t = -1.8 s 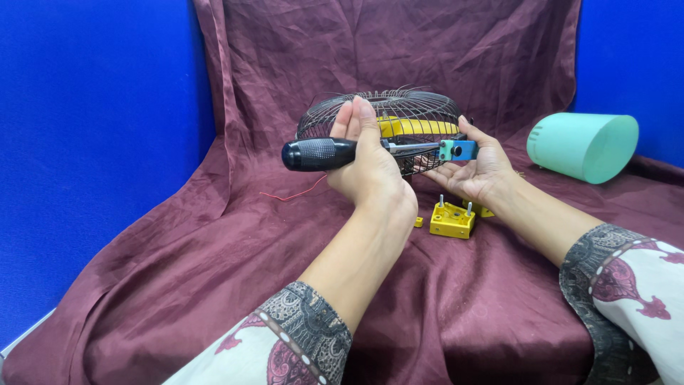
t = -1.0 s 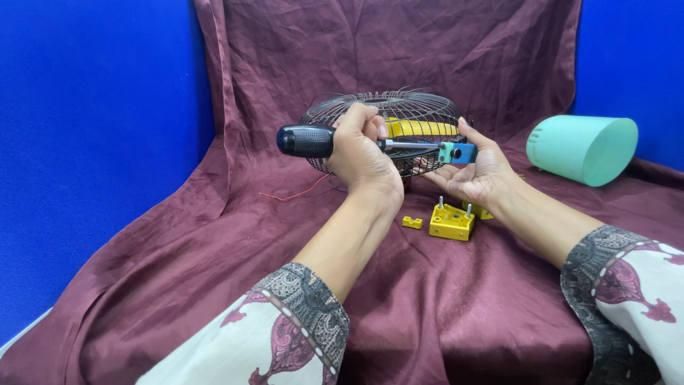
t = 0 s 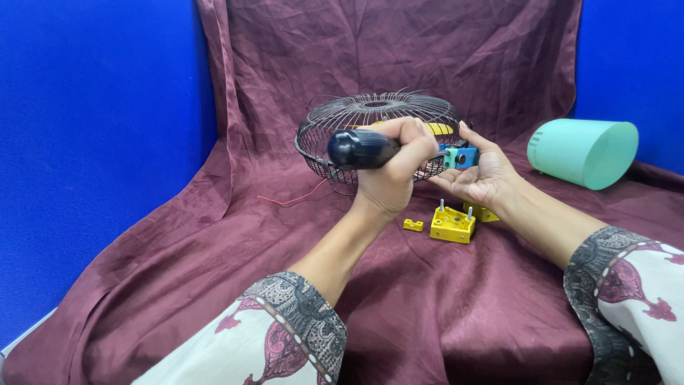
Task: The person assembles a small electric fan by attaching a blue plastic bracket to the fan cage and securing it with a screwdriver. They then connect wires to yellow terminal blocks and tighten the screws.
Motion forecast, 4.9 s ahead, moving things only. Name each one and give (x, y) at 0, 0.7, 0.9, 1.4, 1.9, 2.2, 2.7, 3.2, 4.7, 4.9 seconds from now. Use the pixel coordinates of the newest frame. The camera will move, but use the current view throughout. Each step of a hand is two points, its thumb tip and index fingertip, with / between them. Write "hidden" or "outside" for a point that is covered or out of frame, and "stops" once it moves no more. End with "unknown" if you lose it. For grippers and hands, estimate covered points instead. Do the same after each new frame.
black-handled screwdriver: (383, 151) (361, 132) (360, 131) (360, 137) (366, 137) (375, 132) (357, 135) (359, 133) (367, 138) (376, 134)
left hand: (429, 137)/(408, 157) (372, 88)/(370, 121) (384, 88)/(366, 119) (379, 98)/(358, 125) (379, 103)/(362, 126) (388, 99)/(367, 117) (377, 100)/(359, 122) (390, 103)/(365, 119) (384, 117)/(360, 108) (402, 122)/(377, 107)
right hand: (460, 122)/(433, 149) (465, 124)/(441, 147) (466, 123)/(441, 144) (464, 122)/(441, 140) (461, 121)/(443, 135) (456, 119)/(439, 134) (459, 121)/(444, 134) stops

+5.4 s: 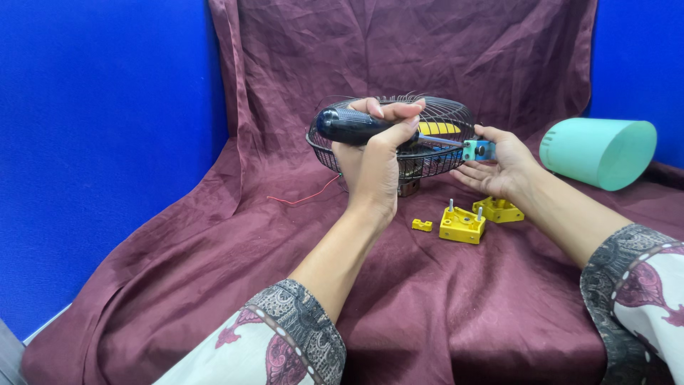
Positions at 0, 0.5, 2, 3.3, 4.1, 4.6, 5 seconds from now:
black-handled screwdriver: (383, 130) (377, 99) (550, 136) (520, 133) (449, 147) (453, 166) (441, 166)
black wire cage fan with yellow blades: (392, 138) (401, 138) (401, 138) (406, 136) stops
curved blue plastic bracket: (481, 150) (447, 163) (447, 163) (312, 121) (351, 165) (342, 173) (339, 182)
left hand: (412, 119)/(379, 109) (402, 74)/(372, 80) (340, 122)/(354, 147) (327, 140)/(330, 145) (346, 151)/(353, 161) (373, 168)/(374, 170) (391, 176)/(401, 189)
right hand: (479, 127)/(470, 145) (420, 113)/(410, 93) (499, 102)/(526, 128) (488, 117)/(508, 121) (423, 176)/(442, 178) (421, 186)/(409, 179) (409, 182)/(409, 171)

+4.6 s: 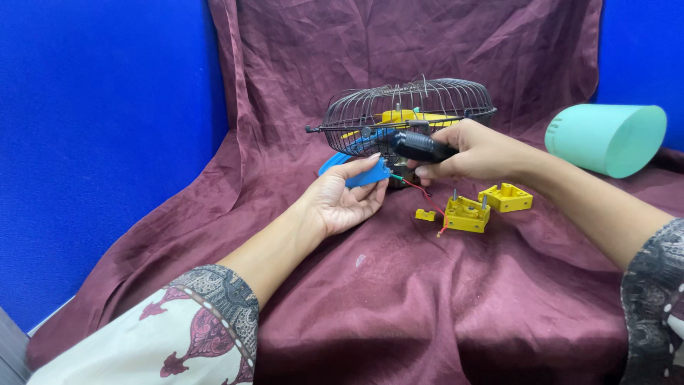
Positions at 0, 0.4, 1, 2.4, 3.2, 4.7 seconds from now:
black-handled screwdriver: (454, 156) (443, 156) (454, 148) (483, 135) (497, 121) (497, 136)
curved blue plastic bracket: (342, 166) (339, 174) (337, 165) (353, 160) (360, 139) (324, 134)
small yellow plastic clamp: (425, 215) (425, 215) (425, 215) (431, 143) (451, 119) (452, 131)
left hand: (374, 159)/(374, 161) (392, 168)/(402, 181) (399, 178)/(402, 165) (376, 175)/(377, 154) (377, 153)/(382, 129) (385, 144)/(394, 112)
right hand: (422, 177)/(410, 170) (410, 173)/(409, 162) (423, 171)/(418, 157) (445, 144)/(426, 126) (460, 117)/(452, 96) (456, 130)/(453, 106)

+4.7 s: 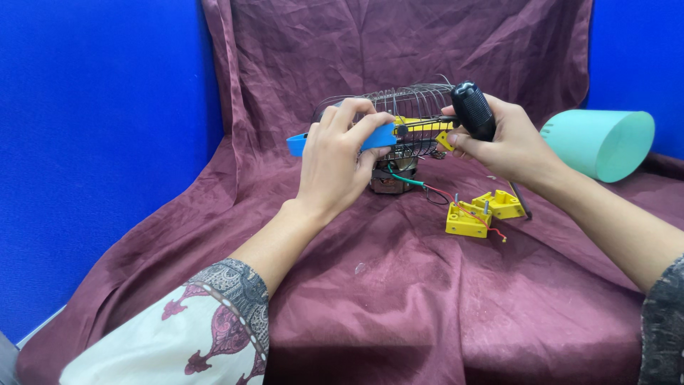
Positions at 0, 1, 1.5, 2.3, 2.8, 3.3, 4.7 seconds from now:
black-handled screwdriver: (489, 144) (463, 144) (461, 140) (459, 136) (462, 135) (464, 139) (462, 128)
curved blue plastic bracket: (321, 142) (322, 152) (319, 150) (313, 157) (310, 157) (309, 155) (316, 153)
small yellow plastic clamp: (446, 140) (412, 124) (418, 119) (412, 129) (414, 128) (414, 130) (413, 120)
left hand: (381, 152)/(389, 122) (386, 152)/(390, 118) (390, 151)/(393, 118) (395, 159)/(400, 125) (397, 161)/(400, 127) (398, 162)/(403, 126) (396, 150)/(396, 113)
right hand: (450, 139)/(446, 115) (424, 125)/(423, 106) (415, 127)/(419, 110) (416, 127)/(422, 109) (417, 139)/(429, 118) (420, 135)/(425, 120) (421, 132)/(417, 107)

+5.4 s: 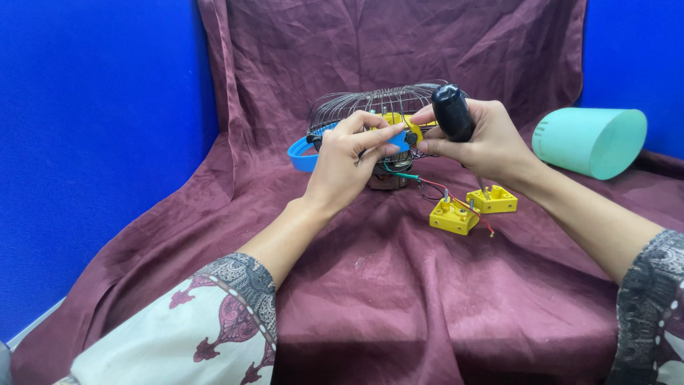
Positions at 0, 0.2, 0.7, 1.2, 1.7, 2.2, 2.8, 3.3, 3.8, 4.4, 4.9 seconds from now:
black-handled screwdriver: (462, 133) (458, 133) (457, 139) (452, 147) (453, 145) (455, 137) (459, 135) (456, 137) (454, 132) (469, 148) (469, 174)
curved blue plastic bracket: (307, 157) (305, 157) (310, 163) (316, 171) (307, 140) (305, 138) (305, 146) (306, 145) (307, 143) (306, 145) (305, 149)
small yellow plastic clamp: (415, 134) (413, 134) (417, 137) (419, 131) (420, 130) (415, 134) (417, 137) (419, 134) (416, 133) (429, 156) (445, 193)
left hand: (393, 149)/(402, 124) (396, 151)/(406, 125) (398, 154)/(405, 131) (380, 170)/(404, 130) (368, 158)/(406, 128) (379, 156)/(401, 127) (382, 159)/(401, 128) (387, 157)/(405, 127) (380, 157)/(402, 127) (379, 155)/(401, 125) (372, 159)/(395, 126)
right hand: (423, 147)/(417, 121) (420, 149)/(414, 124) (419, 152)/(418, 128) (415, 149)/(419, 121) (416, 150)/(421, 124) (418, 146)/(425, 115) (422, 147)/(432, 114) (421, 146)/(434, 118) (416, 143)/(431, 119) (441, 162)/(440, 140) (455, 193)/(446, 174)

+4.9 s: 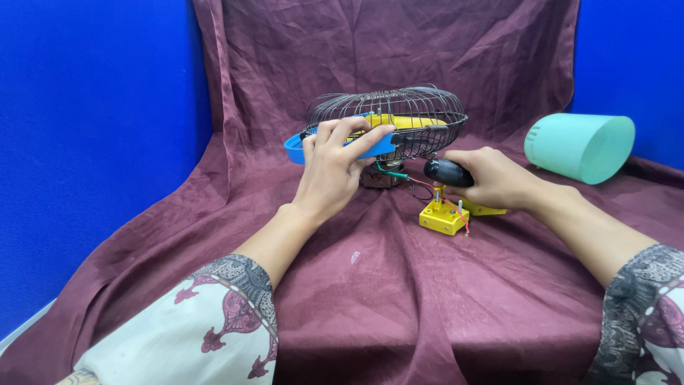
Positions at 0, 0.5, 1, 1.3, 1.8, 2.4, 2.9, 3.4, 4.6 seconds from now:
black-handled screwdriver: (462, 175) (462, 182) (467, 172) (485, 171) (493, 174) (495, 181) stops
curved blue plastic bracket: (300, 150) (308, 171) (308, 171) (306, 173) (302, 166) (303, 118) (310, 124) (312, 123) (317, 141)
left hand: (367, 160)/(389, 128) (371, 183)/(394, 131) (369, 190)/(394, 128) (365, 181)/(384, 130) (364, 178)/(391, 145) (367, 163)/(398, 149) (368, 163)/(395, 146) (386, 177)/(408, 168) (306, 169)/(312, 108)
right hand: (448, 194)/(439, 176) (462, 200)/(443, 185) (444, 195)/(440, 174) (434, 196)/(447, 176) (442, 180)/(453, 177) (436, 186)/(449, 181) (434, 168)/(439, 161) (437, 150)/(438, 163) (426, 191)/(432, 183)

